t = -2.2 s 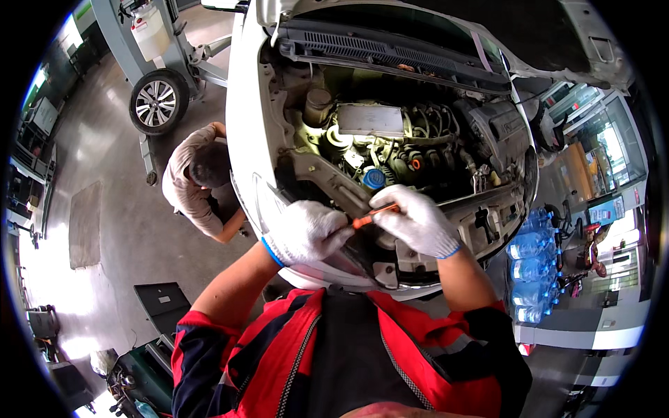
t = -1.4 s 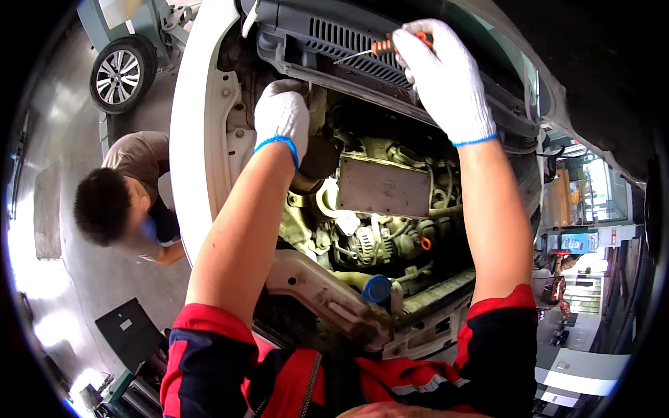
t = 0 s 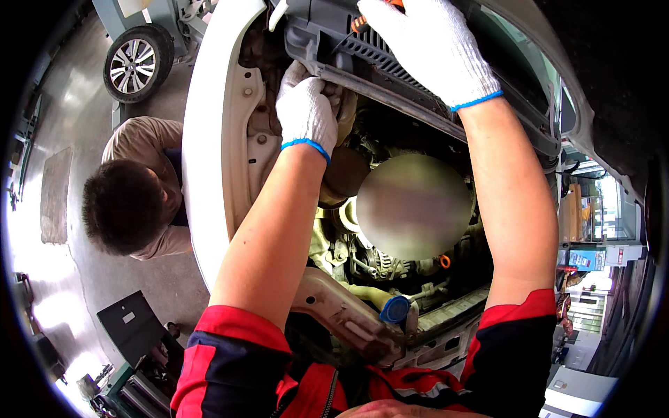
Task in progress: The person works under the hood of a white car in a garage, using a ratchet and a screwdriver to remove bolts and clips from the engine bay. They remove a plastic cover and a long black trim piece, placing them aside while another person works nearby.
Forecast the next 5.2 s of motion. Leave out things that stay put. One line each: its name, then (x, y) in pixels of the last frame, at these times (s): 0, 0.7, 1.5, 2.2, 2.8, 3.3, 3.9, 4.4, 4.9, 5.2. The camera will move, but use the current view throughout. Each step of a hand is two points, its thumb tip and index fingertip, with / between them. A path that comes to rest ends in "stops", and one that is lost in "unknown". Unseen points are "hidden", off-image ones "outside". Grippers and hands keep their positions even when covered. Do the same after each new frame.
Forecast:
black plastic cowl panel: (402, 75) (408, 73) (417, 75) (429, 72) (432, 74) (438, 70) stops
right hand: (368, 9)/(378, 7) (360, 4)/(367, 3) (356, 0)/outside outside (357, 1)/outside outside outside outside outside outside

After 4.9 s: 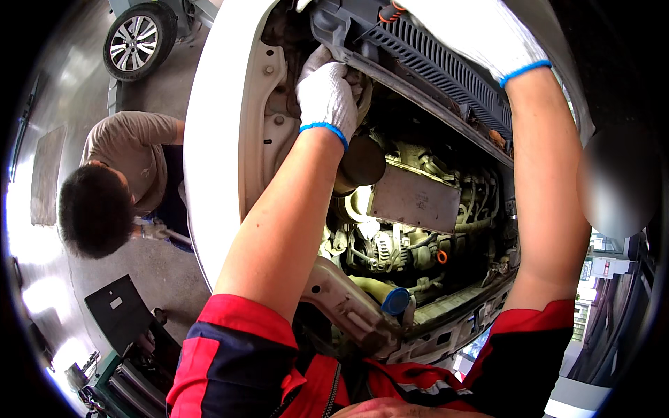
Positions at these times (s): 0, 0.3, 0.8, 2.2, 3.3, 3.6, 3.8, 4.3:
orange and black screwdriver: (389, 13) (396, 15) (388, 17) (407, 14) (384, 143) (386, 140) (391, 140) (393, 143)
black plastic cowl panel: (444, 71) (446, 71) (448, 73) (434, 77) (477, 71) (476, 71) (483, 73) (486, 70)
left hand: (343, 65)/(348, 44) (347, 65)/(351, 42) (344, 64)/(349, 42) (337, 65)/(334, 41) (371, 84)/(382, 100) (371, 86)/(381, 102) (372, 86)/(383, 100) (377, 86)/(387, 101)
right hand: outside outside outside (418, 31)/(416, 14) (350, 38)/(360, 27) (362, 35)/(361, 28) (362, 39)/(361, 32) (345, 25)/(326, 0)

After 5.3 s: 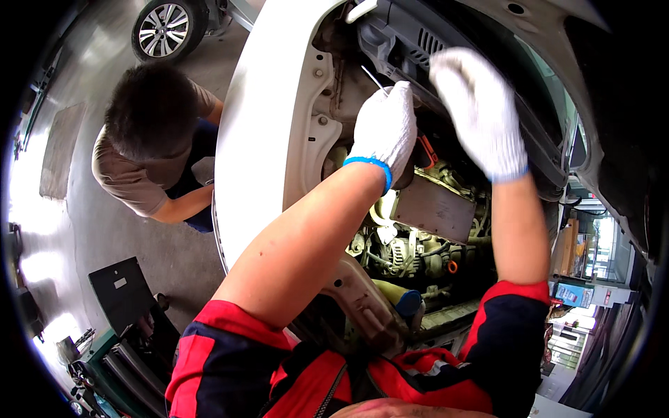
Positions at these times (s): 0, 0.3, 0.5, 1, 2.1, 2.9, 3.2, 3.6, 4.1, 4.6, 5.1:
orange and black screwdriver: (423, 146) (387, 87) (445, 101) (430, 98) (465, 60) (465, 50) (486, 52) (476, 54) (460, 80) (432, 98) (434, 115)
black plastic cowl panel: (520, 110) (520, 110) (520, 110) (520, 110) (475, 71) (440, 50) (462, 51) (453, 55) (504, 93) (510, 106) (508, 110)
left hand: (410, 96)/(420, 107) (410, 82)/(427, 98) (420, 98)/(415, 102) (405, 104)/(398, 94) (443, 107)/(435, 74) (449, 120)/(426, 71) (460, 125)/(432, 75) (454, 120)/(429, 76) (422, 106)/(423, 91) (394, 68)/(390, 54) (399, 64)/(390, 64)
right hand: (436, 74)/(433, 60) (421, 149)/(424, 108) (454, 110)/(449, 92) (438, 106)/(437, 92) (442, 89)/(446, 65) (445, 81)/(449, 57) (463, 82)/(467, 56) (455, 83)/(459, 58) (450, 111)/(446, 86) (434, 120)/(437, 92) (437, 132)/(442, 108)

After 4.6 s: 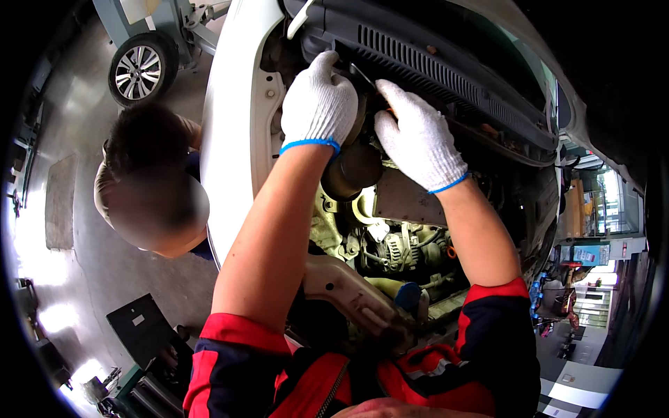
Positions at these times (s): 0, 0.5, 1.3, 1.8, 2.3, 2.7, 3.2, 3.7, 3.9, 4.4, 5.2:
orange and black screwdriver: (378, 93) (385, 109) (444, 136) (450, 134) (468, 125) (473, 121) (478, 114) (466, 121) (449, 129) (471, 180) hidden
black plastic cowl panel: (455, 79) (452, 83) (449, 72) (461, 78) (478, 74) (480, 63) (497, 62) (480, 65) (479, 77) (453, 77) (453, 77)
left hand: (336, 74)/(332, 61) (345, 68)/(338, 69) (327, 68)/(338, 88) (382, 102)/(346, 109) (374, 88)/(378, 99) (383, 94)/(385, 98) (414, 126)/(407, 136) (382, 122)/(375, 130) (382, 124)/(360, 130) (303, 50)/(322, 55) (381, 311)/(378, 303)
right hand: (385, 114)/(383, 86) (391, 125)/(392, 99) (462, 111)/(447, 109) (463, 107)/(452, 107) (468, 100)/(445, 106) (467, 98)/(455, 102) (465, 98)/(460, 101) (466, 99)/(447, 104) (454, 105)/(434, 108) (463, 161)/(453, 160) unknown

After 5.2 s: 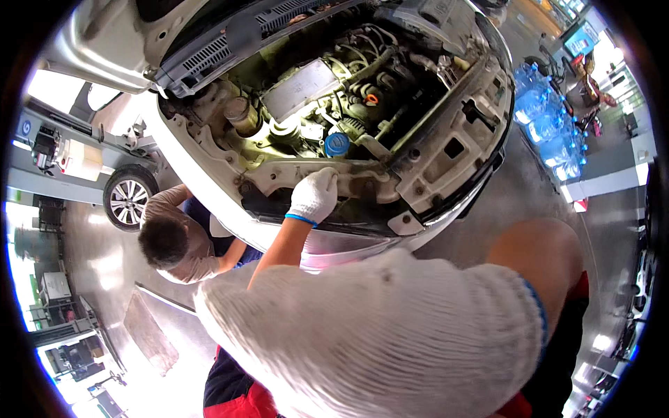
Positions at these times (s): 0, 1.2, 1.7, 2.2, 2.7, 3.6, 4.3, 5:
orange and black screwdriver: hidden (424, 132) (421, 146) (420, 158) (419, 152) (422, 142) (384, 162) (339, 187)
black plastic cowl panel: (267, 23) (267, 23) (299, 13) (280, 27) (302, 14) (308, 8) (276, 11) (276, 11)
left hand: (335, 175)/(335, 173) (407, 109)/(405, 123) (398, 125)/(400, 138) (395, 138)/(397, 152) (394, 132)/(396, 146) (401, 121)/(401, 135) (416, 188)/(412, 199) (312, 379)/(308, 378)
right hand: (281, 379)/(242, 342) (469, 123)/(462, 106) outside outside outside outside (433, 206)/(421, 201) (343, 198)/(336, 183)

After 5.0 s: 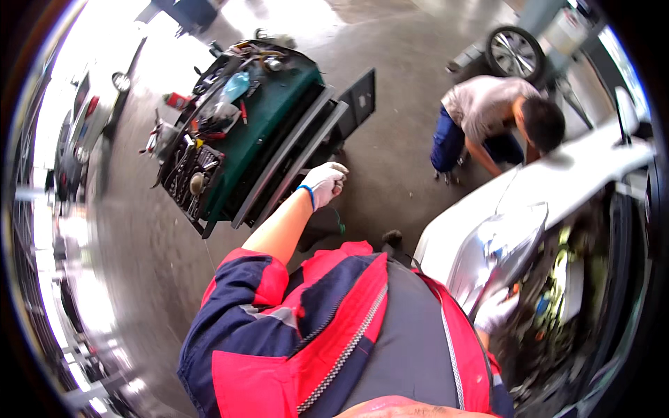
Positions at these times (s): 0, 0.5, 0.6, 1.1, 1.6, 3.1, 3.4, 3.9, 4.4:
orange and black screwdriver: (514, 291) hidden hidden hidden hidden (549, 215) (570, 198) (623, 215) (623, 227)
left hand: (343, 175)/(345, 171) (296, 111)/(301, 113) (297, 106)/(301, 107) (181, 197)/(186, 192) (168, 201)/(171, 197) (517, 170)/(514, 170) (570, 196)/(563, 207) (592, 221)/(589, 215) (606, 219)/(604, 214)
right hand: (506, 290)/(517, 288) (539, 252)/(548, 257) (548, 231)/(558, 233) (480, 118)/(487, 108) (450, 110)/(452, 98) (544, 215)/(557, 214) (564, 193)/(575, 194) (620, 215)/(626, 217) (621, 226)/(623, 232)

